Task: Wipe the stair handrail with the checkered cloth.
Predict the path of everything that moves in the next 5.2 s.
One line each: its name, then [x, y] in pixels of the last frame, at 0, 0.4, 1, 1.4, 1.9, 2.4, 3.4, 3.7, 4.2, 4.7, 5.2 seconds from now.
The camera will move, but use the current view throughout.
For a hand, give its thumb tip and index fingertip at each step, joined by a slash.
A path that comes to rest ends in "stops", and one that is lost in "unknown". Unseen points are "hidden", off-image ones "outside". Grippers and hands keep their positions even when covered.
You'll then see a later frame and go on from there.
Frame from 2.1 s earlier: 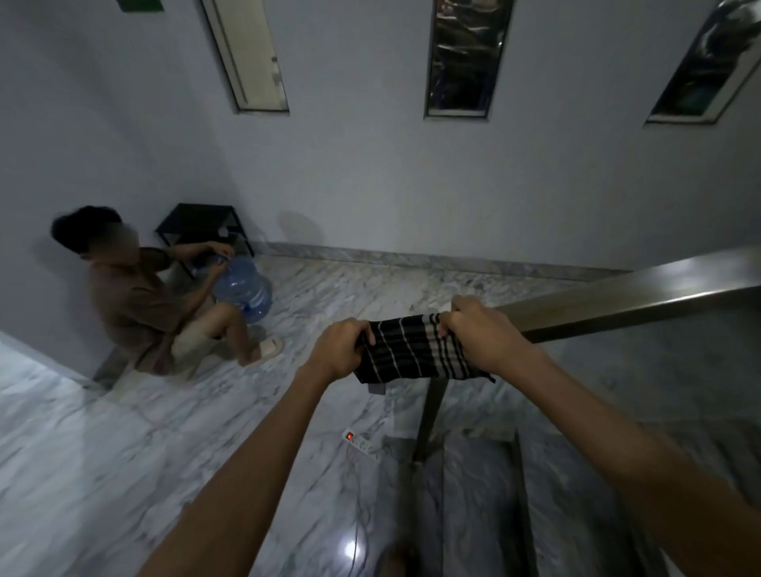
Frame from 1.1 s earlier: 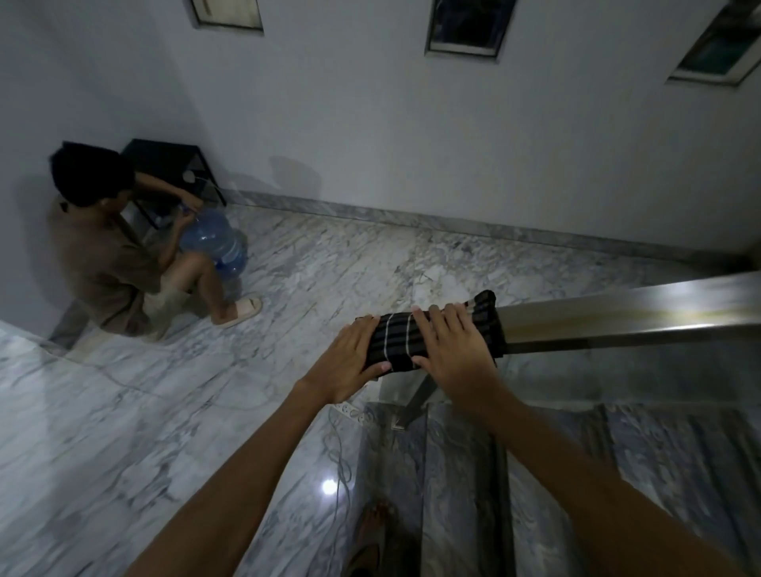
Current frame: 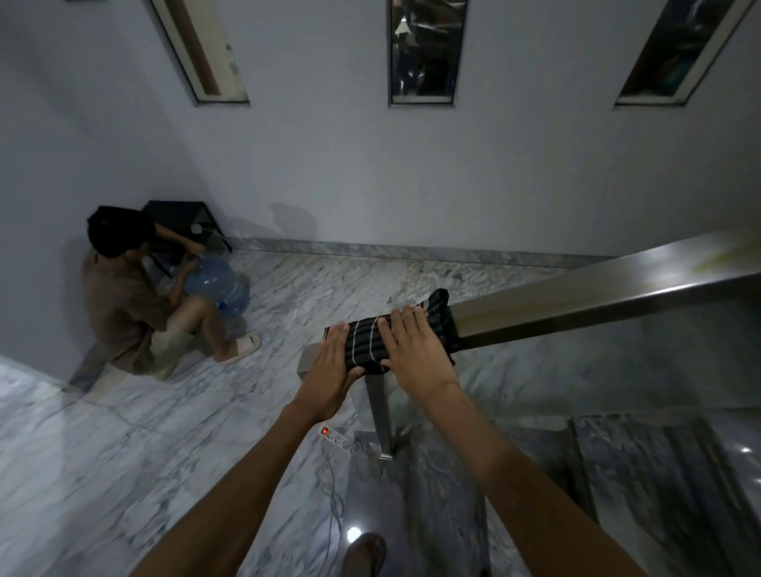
black checkered cloth: [380, 339] [472, 317] [703, 260] outside outside hidden hidden hidden hidden hidden hidden
left hand: [364, 364]/[343, 325] [454, 345]/[422, 303] [662, 300]/[605, 249] outside outside outside unknown
right hand: [381, 353]/[385, 308] [480, 330]/[481, 278] [741, 278]/[736, 203] outside outside unknown

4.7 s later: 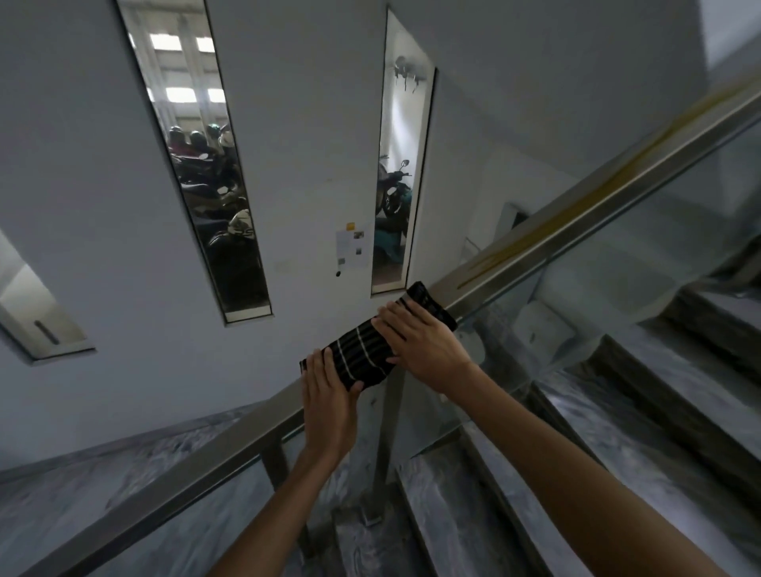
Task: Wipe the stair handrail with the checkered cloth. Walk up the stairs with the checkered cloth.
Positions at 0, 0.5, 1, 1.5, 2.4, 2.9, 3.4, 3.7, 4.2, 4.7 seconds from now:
black checkered cloth: [371, 345] [437, 299] [525, 237] [609, 178] outside [760, 110] [643, 191] [561, 257] [620, 333] outside
left hand: [358, 376]/[322, 349] [425, 334]/[388, 306] [515, 279]/[475, 253] [599, 231]/[554, 204] [732, 122]/outside [718, 121]/outside [609, 201]/[649, 145] [533, 272]/[551, 217] [604, 339]/[593, 311] outside
right hand: [384, 354]/[375, 312] [456, 308]/[445, 268] [549, 240]/[535, 203] [639, 177]/[621, 139] outside outside/[754, 108] [661, 204]/[638, 197] [579, 265]/[559, 263] [647, 314]/[647, 328] outside

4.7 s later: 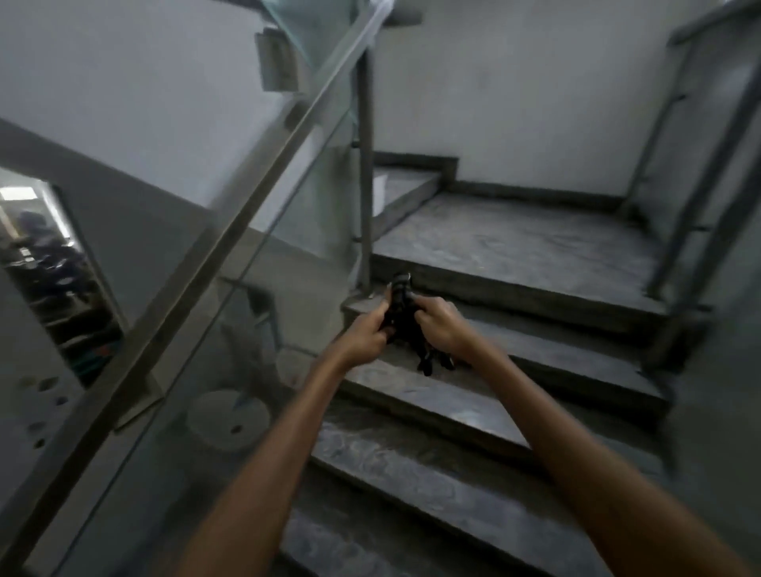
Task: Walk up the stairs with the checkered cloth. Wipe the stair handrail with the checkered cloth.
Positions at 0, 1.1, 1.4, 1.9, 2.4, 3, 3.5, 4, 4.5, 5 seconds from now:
black checkered cloth: [407, 321] outside outside outside outside outside outside outside hidden hidden
left hand: [391, 330]/[393, 289] outside outside outside outside outside outside unknown
right hand: [420, 313]/[400, 314] outside outside outside outside outside outside unknown

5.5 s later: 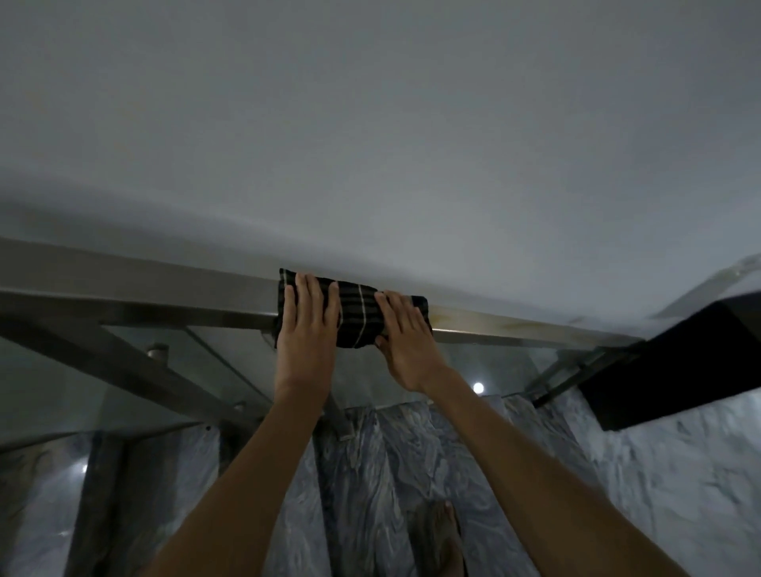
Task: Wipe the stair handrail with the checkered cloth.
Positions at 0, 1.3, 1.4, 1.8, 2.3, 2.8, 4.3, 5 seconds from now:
black checkered cloth: [354, 313] [490, 326] [500, 328] [532, 331] [556, 334] [579, 337] [626, 343] [641, 344]
left hand: [334, 324]/[331, 276] [479, 338]/[485, 302] [491, 339]/[495, 305] [521, 343]/[529, 310] [548, 342]/[554, 315] [573, 346]/[579, 321] [621, 352]/[629, 331] [635, 352]/[643, 333]
right hand: [378, 333]/[383, 292] [503, 341]/[504, 313] [512, 342]/[513, 315] [542, 344]/[542, 319] [563, 345]/[564, 322] [584, 348]/[585, 327] [630, 350]/[631, 333] [644, 353]/[645, 337]

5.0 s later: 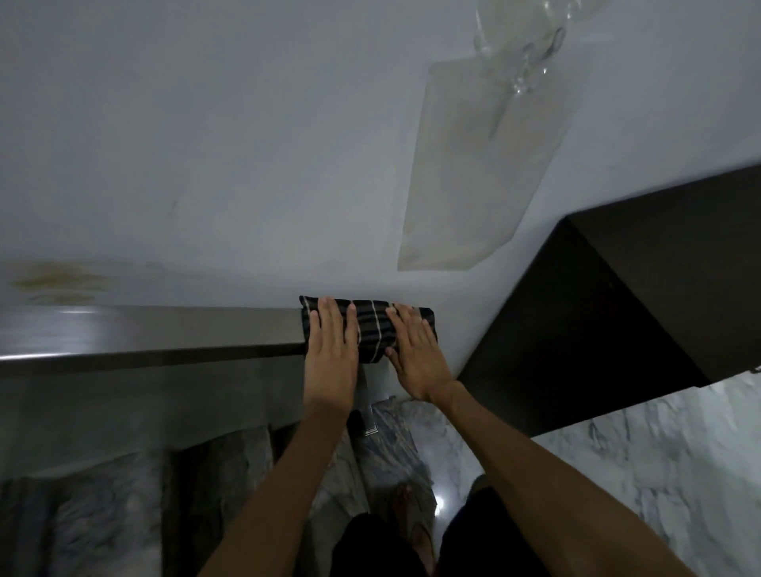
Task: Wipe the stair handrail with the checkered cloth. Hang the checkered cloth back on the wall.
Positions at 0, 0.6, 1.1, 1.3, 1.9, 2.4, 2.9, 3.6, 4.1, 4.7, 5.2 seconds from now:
black checkered cloth: [369, 327] [405, 327] [402, 318] [403, 311] [369, 340] [278, 378] [306, 293] [526, 118] [626, 114] [606, 81] [580, 53]
left hand: [351, 347]/[349, 300] [397, 341]/[399, 299] [428, 348]/[432, 310] [427, 343]/[437, 309] [341, 349]/[365, 307] [249, 385]/[252, 327] [243, 288]/[292, 291] [475, 81]/[482, 90] [546, 24]/[545, 6] outside/[561, 5] outside
right hand: [389, 345]/[394, 308] [419, 351]/[425, 314] [412, 353]/[413, 339] [407, 362]/[420, 344] [376, 353]/[371, 345] [304, 396]/[278, 378] [335, 218]/[307, 278] outside [738, 51]/outside outside outside

